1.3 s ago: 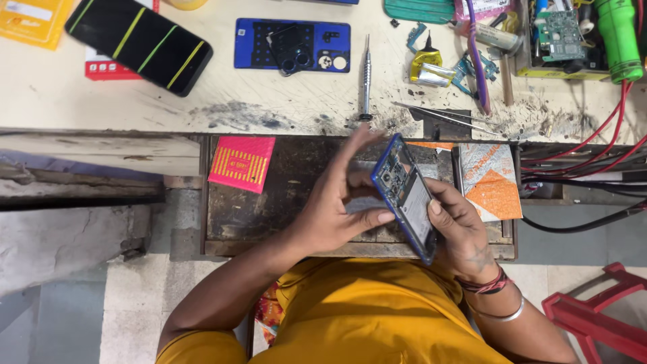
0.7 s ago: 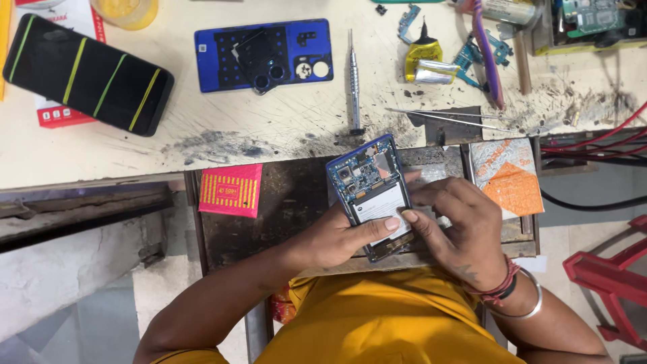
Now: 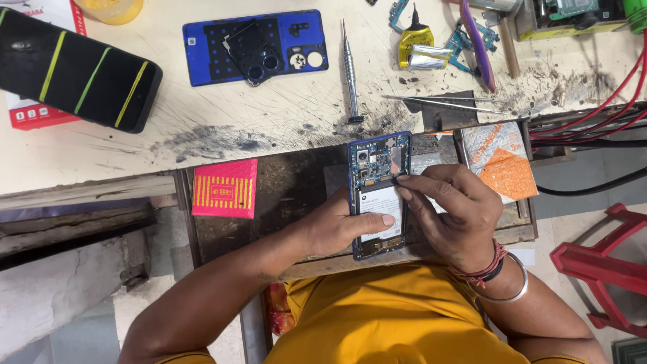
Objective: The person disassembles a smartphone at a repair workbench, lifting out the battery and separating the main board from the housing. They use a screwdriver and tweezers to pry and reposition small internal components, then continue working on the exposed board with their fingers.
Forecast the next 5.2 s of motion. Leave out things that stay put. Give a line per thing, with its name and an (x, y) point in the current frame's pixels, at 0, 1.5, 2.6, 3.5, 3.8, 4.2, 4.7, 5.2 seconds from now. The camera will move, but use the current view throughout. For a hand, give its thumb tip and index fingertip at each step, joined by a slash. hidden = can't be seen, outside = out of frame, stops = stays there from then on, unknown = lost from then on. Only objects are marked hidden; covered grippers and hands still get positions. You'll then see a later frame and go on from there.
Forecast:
opened blue smartphone: (380, 196) (383, 183) (369, 168) (370, 172) (372, 174) stops
small black speaker module: (380, 246) (385, 240) (382, 228) (380, 231) (380, 231) (376, 236) (383, 245) (424, 257)
left hand: (390, 220)/(402, 198) (391, 209)/(407, 160) (376, 174)/(403, 155) (372, 177)/(404, 158) (373, 178)/(401, 162) (379, 184)/(397, 159) (375, 179)/(401, 158) (374, 173)/(406, 161)
right hand: (404, 189)/(408, 177) (417, 191)/(429, 183) (402, 234)/(407, 215) (396, 237)/(402, 218) (394, 236)/(400, 218) (391, 239)/(399, 220) (402, 242)/(406, 233) (431, 240)/(443, 241)

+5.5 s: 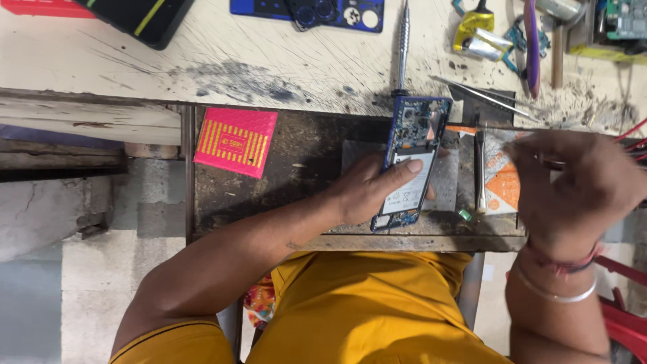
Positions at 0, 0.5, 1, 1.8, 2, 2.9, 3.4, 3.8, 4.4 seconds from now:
opened blue smartphone: (411, 164) (413, 170) (411, 169) (405, 173) (403, 174) (401, 169) (398, 163) (392, 151) (385, 148)
small black speaker module: (418, 157) outside outside outside outside outside hidden hidden hidden
metal tweezers: (487, 97) (487, 97) (487, 97) (487, 97) (487, 97) (487, 97) (497, 109) (501, 207) (486, 215)
left hand: (418, 164)/(443, 155) (422, 172)/(444, 162) (419, 166)/(441, 163) (377, 154)/(424, 161) (379, 157)/(420, 178) (380, 156)/(425, 145) (370, 155)/(423, 139) (367, 144)/(425, 149) (361, 149)/(420, 146)
right hand: (509, 143)/(534, 146) outside (432, 12)/(421, 3) (434, 176)/(444, 159) (424, 177)/(439, 159) (499, 151)/(514, 141) (502, 116)/(510, 115) (514, 223)/(529, 216) (464, 217)/(496, 204)

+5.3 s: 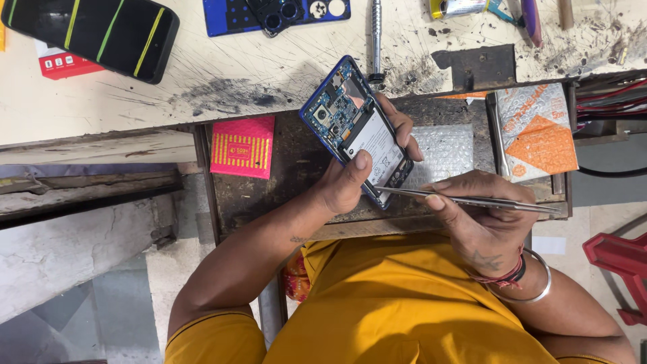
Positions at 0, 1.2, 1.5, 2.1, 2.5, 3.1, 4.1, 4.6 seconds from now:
opened blue smartphone: (358, 133) (355, 138) (352, 142) (333, 139) (326, 137) (338, 130) (347, 130) (362, 132)
metal tweezers: (465, 200) (446, 206) (447, 220) (426, 236) (416, 244) (440, 233) (461, 228) (478, 154)
left hand: (363, 162)/(396, 114) (371, 171)/(390, 123) (370, 178)/(387, 126) (354, 167)/(361, 114) (345, 162)/(350, 110) (322, 142)/(375, 110) (321, 141)/(390, 111) (315, 119)/(392, 87)
right hand: (433, 198)/(445, 193) (410, 208)/(420, 202) (411, 213)/(417, 207) (391, 228)/(401, 217) (393, 233)/(394, 224) (409, 230)/(416, 221) (444, 231)/(449, 217) (466, 161)/(474, 146)

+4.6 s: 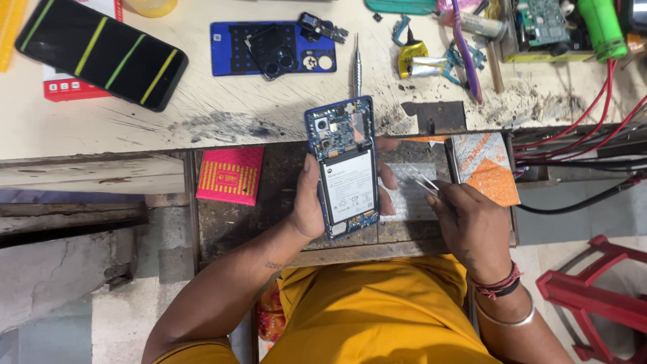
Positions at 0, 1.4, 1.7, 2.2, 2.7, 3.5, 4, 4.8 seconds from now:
opened blue smartphone: (344, 168) (364, 178) (369, 179) stops
metal tweezers: (441, 192) hidden (410, 179) (417, 178) (414, 179) hidden hidden hidden
left hand: (303, 155)/(369, 132) (336, 162)/(390, 165) (343, 162)/(391, 185) (344, 160)/(396, 187) (343, 159)/(394, 184) (348, 161)/(398, 187) stops
right hand: (431, 198)/(437, 186) (382, 172)/(384, 156) (384, 173)/(385, 160) (388, 166)/(387, 155) (385, 166)/(388, 155) (391, 168)/(392, 160) stops

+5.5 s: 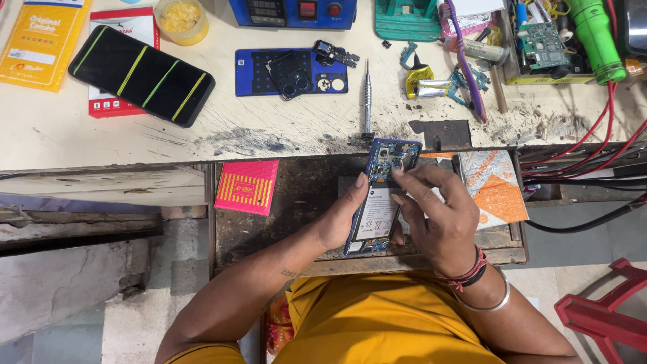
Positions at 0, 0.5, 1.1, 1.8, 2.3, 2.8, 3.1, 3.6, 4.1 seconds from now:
opened blue smartphone: (381, 197) (381, 196) (383, 202) (387, 200) (387, 202) (390, 207) stops
metal tweezers: hidden (417, 188) (426, 198) (426, 209) (426, 217) (427, 212) (427, 209) (428, 204) hidden
left hand: (357, 175)/(407, 196) (357, 175)/(402, 176) (368, 183)/(404, 207) (373, 183)/(402, 198) (383, 191)/(406, 189) (390, 203)/(402, 211) (394, 203)/(404, 207) (394, 205)/(405, 201) (402, 212)/(407, 203)
right hand: (399, 196)/(399, 173) (393, 200)/(394, 181) (388, 188)/(398, 178) (393, 196)/(397, 189) (397, 210)/(395, 200) (418, 198)/(419, 188) (417, 203)/(416, 190) (410, 212)/(390, 191) (409, 214)/(387, 193)

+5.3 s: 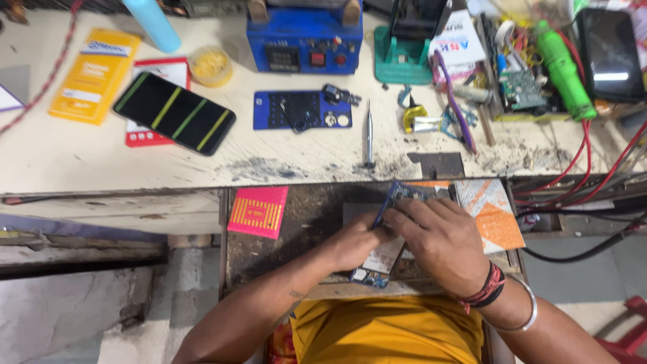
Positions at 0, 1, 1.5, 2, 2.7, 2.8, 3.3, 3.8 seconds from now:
left hand: (396, 231)/(403, 222) (384, 232)/(393, 225) (385, 240)/(394, 235) (398, 242)/(409, 243) (396, 243)/(407, 241) (399, 242)/(410, 241) (401, 241)/(409, 234) (396, 240)/(402, 236)
right hand: (406, 232)/(389, 212) (401, 239)/(386, 213) (405, 235)/(392, 215) (407, 227)/(407, 218) (412, 234)/(397, 219) stops

